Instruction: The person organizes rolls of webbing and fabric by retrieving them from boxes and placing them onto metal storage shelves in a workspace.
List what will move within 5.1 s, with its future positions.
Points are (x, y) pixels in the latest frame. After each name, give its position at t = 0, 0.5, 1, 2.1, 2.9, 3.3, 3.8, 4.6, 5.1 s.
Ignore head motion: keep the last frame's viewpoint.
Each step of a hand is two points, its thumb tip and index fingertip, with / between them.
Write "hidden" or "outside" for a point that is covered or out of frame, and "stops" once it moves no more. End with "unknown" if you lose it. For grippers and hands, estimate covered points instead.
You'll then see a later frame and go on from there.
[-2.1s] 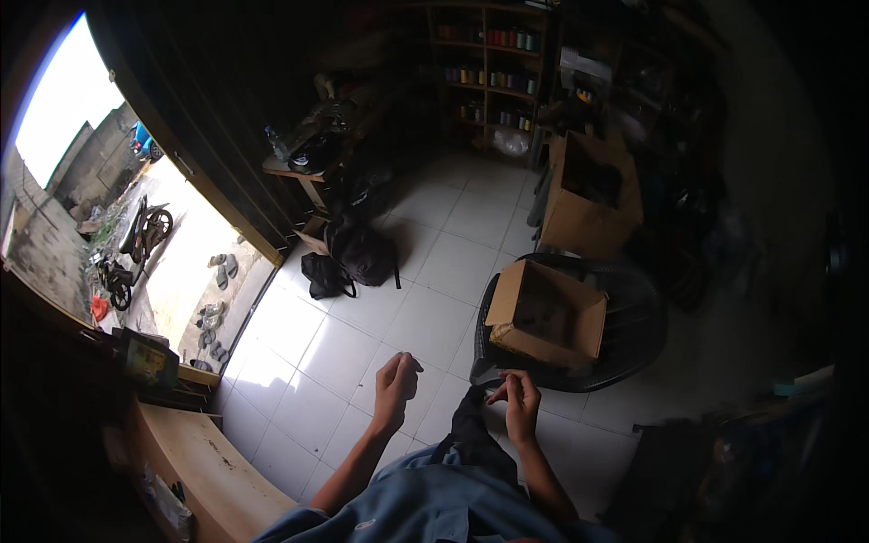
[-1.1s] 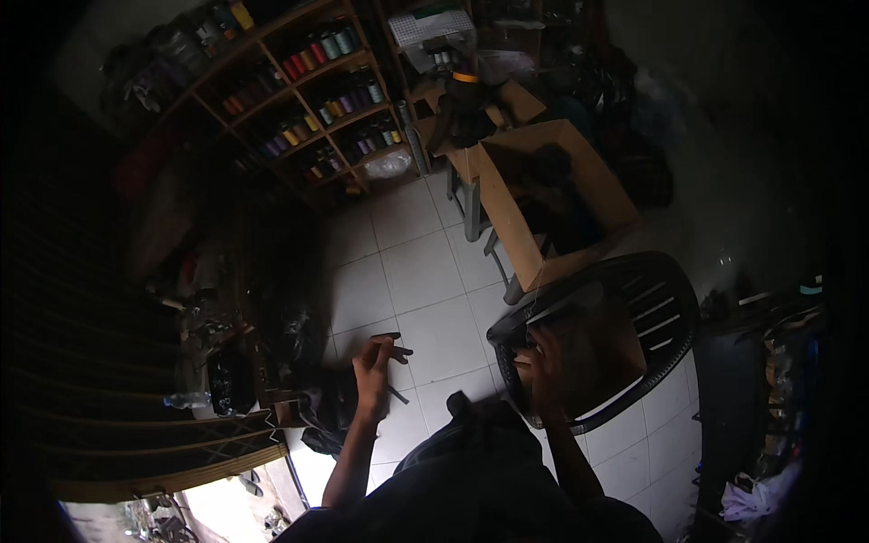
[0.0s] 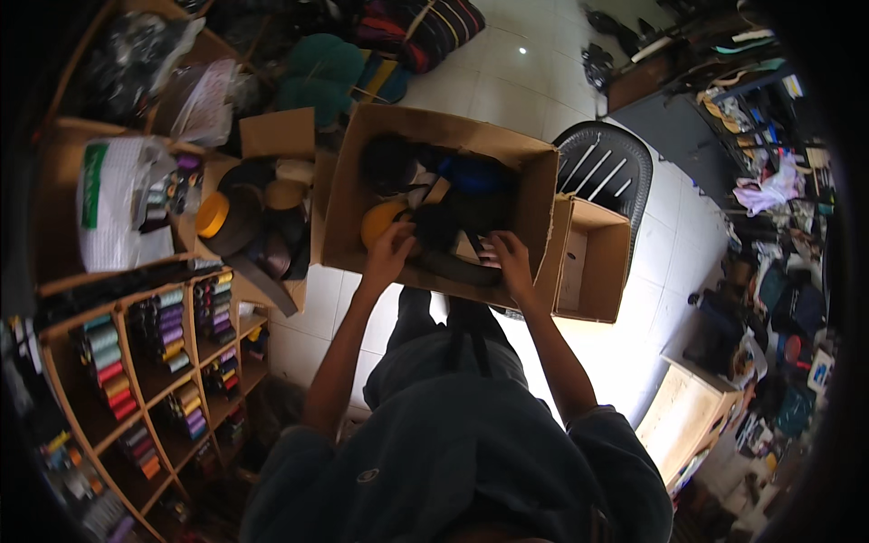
large gray webbing roll: (475, 220) (475, 220) (478, 218) (446, 248) (468, 214) (519, 230) (570, 311) (568, 312) (577, 312)
dark green webbing roll: hidden hidden (415, 237) (385, 220) (388, 215) (385, 236) (382, 225) hidden hidden
cream webbing roll: hidden hidden hidden (487, 230) (487, 230) (487, 230) (487, 230) (494, 238) (451, 226)
left hand: (411, 243)/(410, 227) (420, 240)/(438, 216) (407, 240)/(408, 218) (367, 230)/(360, 218) (385, 236)/(380, 211) (377, 246)/(384, 216) (450, 259)/(461, 230) (473, 249)/(480, 227) (425, 233)/(415, 201)
right hand: (495, 238)/(489, 235) (479, 221)/(489, 220) (488, 228)/(498, 229) (475, 275)/(457, 255) (482, 256)/(487, 233) (556, 291)/(556, 272) (583, 363)/(582, 339) (579, 363)/(573, 338) (580, 358)/(573, 332)

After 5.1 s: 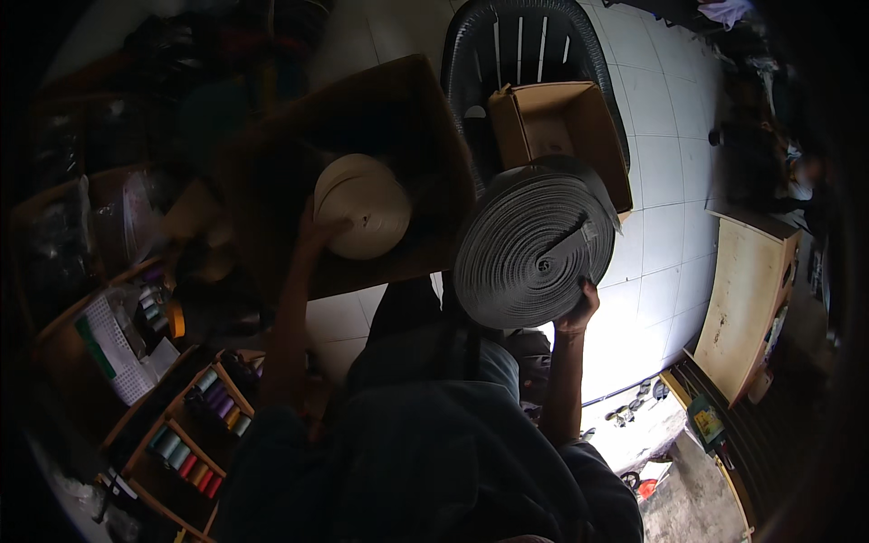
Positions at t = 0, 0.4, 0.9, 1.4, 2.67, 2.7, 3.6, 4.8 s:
large gray webbing roll: (535, 247) (568, 238) (524, 290) (524, 304) (634, 378) (631, 380) (621, 393) (771, 272)
cream webbing roll: (361, 206) (345, 215) (341, 201) (340, 197) (340, 197) (340, 197) hidden hidden
small tan webbing roll: hidden hidden (350, 226) (351, 228) (328, 211) (328, 211) hidden hidden
left hand: (351, 222)/(331, 193) (344, 223)/(329, 188) (354, 223)/(361, 205) (359, 225)/(367, 216) (299, 214)/(290, 198) (302, 210)/(295, 197) (653, 410)/(679, 379) (777, 238)/(765, 229)
right hand: (587, 284)/(570, 252) (608, 293)/(595, 259) (562, 342)/(550, 308) (553, 361)/(547, 332) (629, 427)/(632, 415) (629, 428)/(631, 416) (624, 413)/(629, 386) (772, 308)/(764, 298)

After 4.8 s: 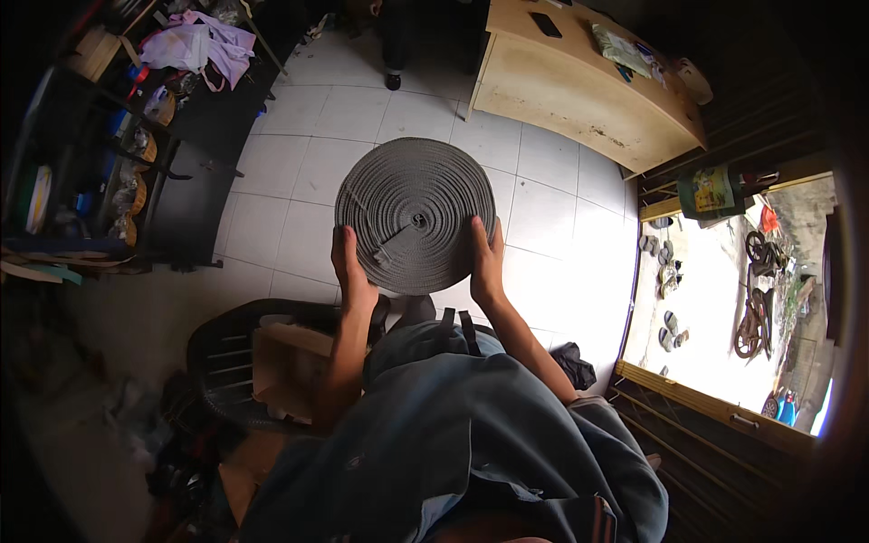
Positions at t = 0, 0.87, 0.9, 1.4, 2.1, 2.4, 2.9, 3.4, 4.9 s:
large gray webbing roll: (414, 216) (346, 63) (343, 59) (287, 9) outside outside outside hidden hidden
left hand: (342, 228)/(352, 219) (318, 95)/(318, 94) (313, 92)/(315, 91) (265, 33)/(271, 35) outside outside outside outside outside
right hand: (477, 217)/(475, 208) (375, 16)/(367, 19) (372, 13)/(364, 16) outside outside outside outside unknown

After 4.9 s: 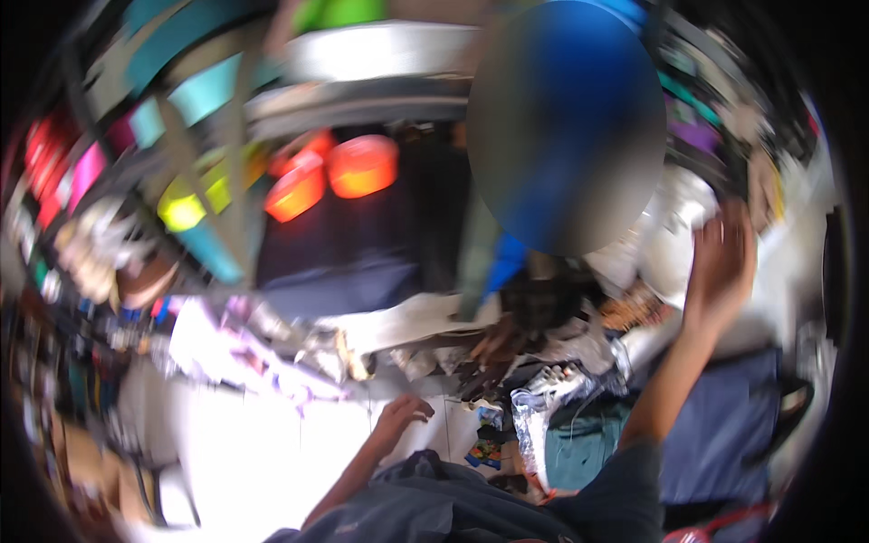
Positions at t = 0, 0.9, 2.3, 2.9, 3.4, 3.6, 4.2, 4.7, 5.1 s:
left hand: (414, 401)/(425, 407) (179, 502)/(180, 490) unknown
right hand: (747, 229)/(736, 203) (175, 493)/(179, 489) unknown

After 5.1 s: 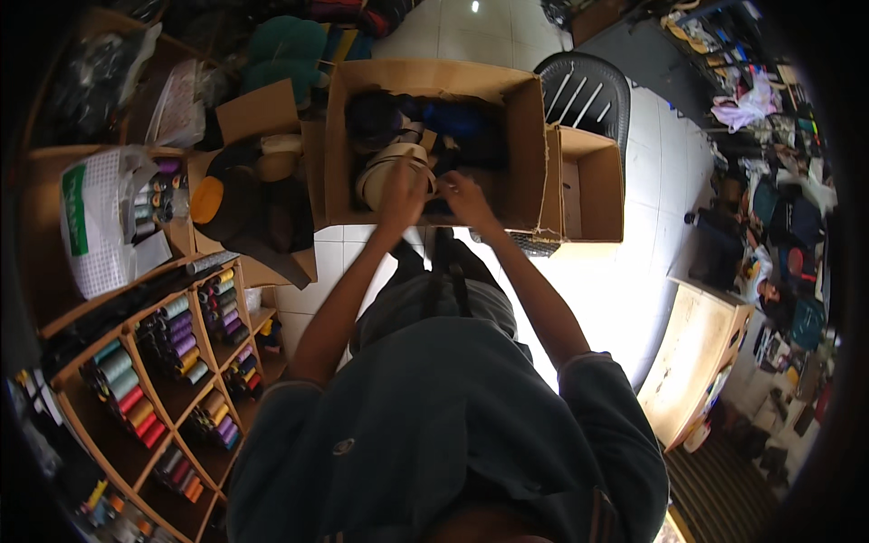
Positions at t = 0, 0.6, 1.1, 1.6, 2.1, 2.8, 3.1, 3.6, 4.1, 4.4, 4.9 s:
cream webbing roll: (391, 166) (391, 166) (391, 166) (391, 166) (399, 170) (433, 150) (447, 142) (467, 112) (506, 78) (502, 66) (496, 61)
small tan webbing roll: (382, 186) (382, 186) (398, 188) (400, 192) (396, 199) (398, 190) stops
thin pale string: hidden (534, 178) (519, 98) hidden hidden hidden hidden hidden hidden hidden hidden
left hand: (423, 175)/(410, 155) (478, 164)/(475, 158) (397, 191)/(380, 154) (390, 201)/(370, 171) (389, 198)/(374, 168) (417, 149)/(415, 133) (424, 143)/(423, 118) (434, 100)/(432, 74) (481, 79)/(481, 43) (469, 63)/(464, 25) (457, 70)/(454, 22)
right hand: (442, 188)/(441, 178) (506, 137)/(498, 130) (549, 78)/(556, 66) (425, 197)/(432, 187) (408, 201)/(420, 169) (462, 159)/(465, 152) (465, 150)/(478, 137) (486, 112)/(512, 82) (499, 113)/(490, 98) (453, 132)/(443, 130) (569, 130)/(556, 133)

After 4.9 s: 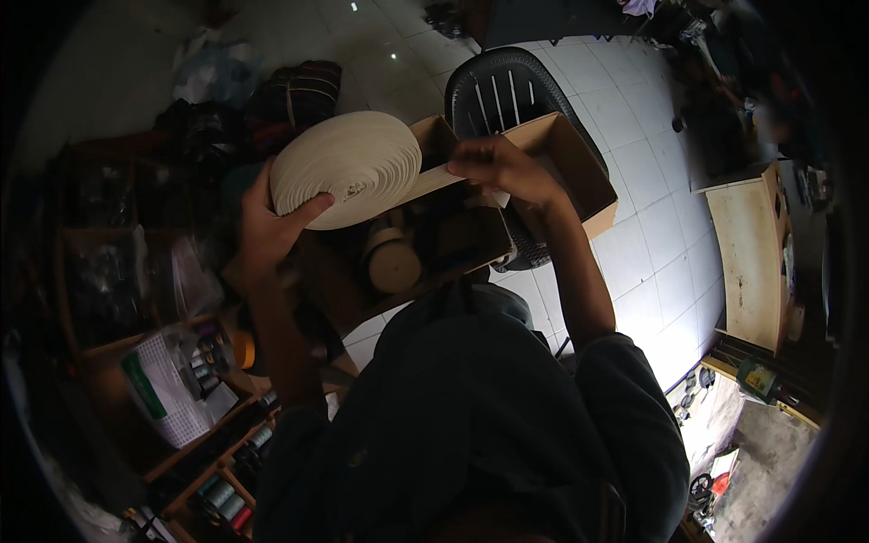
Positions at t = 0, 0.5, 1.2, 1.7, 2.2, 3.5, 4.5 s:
cream webbing roll: (345, 170) (428, 184) (425, 202) (453, 258) (451, 268) (459, 266) (446, 252)
left hand: (326, 195)/(306, 158) (403, 204)/(421, 175) (415, 162)/(409, 143) (420, 220)/(421, 219) (431, 235)/(432, 229) (418, 270)/(413, 256) (426, 269)/(408, 249)
right hand: (450, 167)/(450, 172) (458, 162)/(466, 170) (468, 193)/(466, 159) (476, 229)/(474, 217) (477, 237)/(481, 221) (489, 237)/(497, 229) (503, 252)/(503, 233)

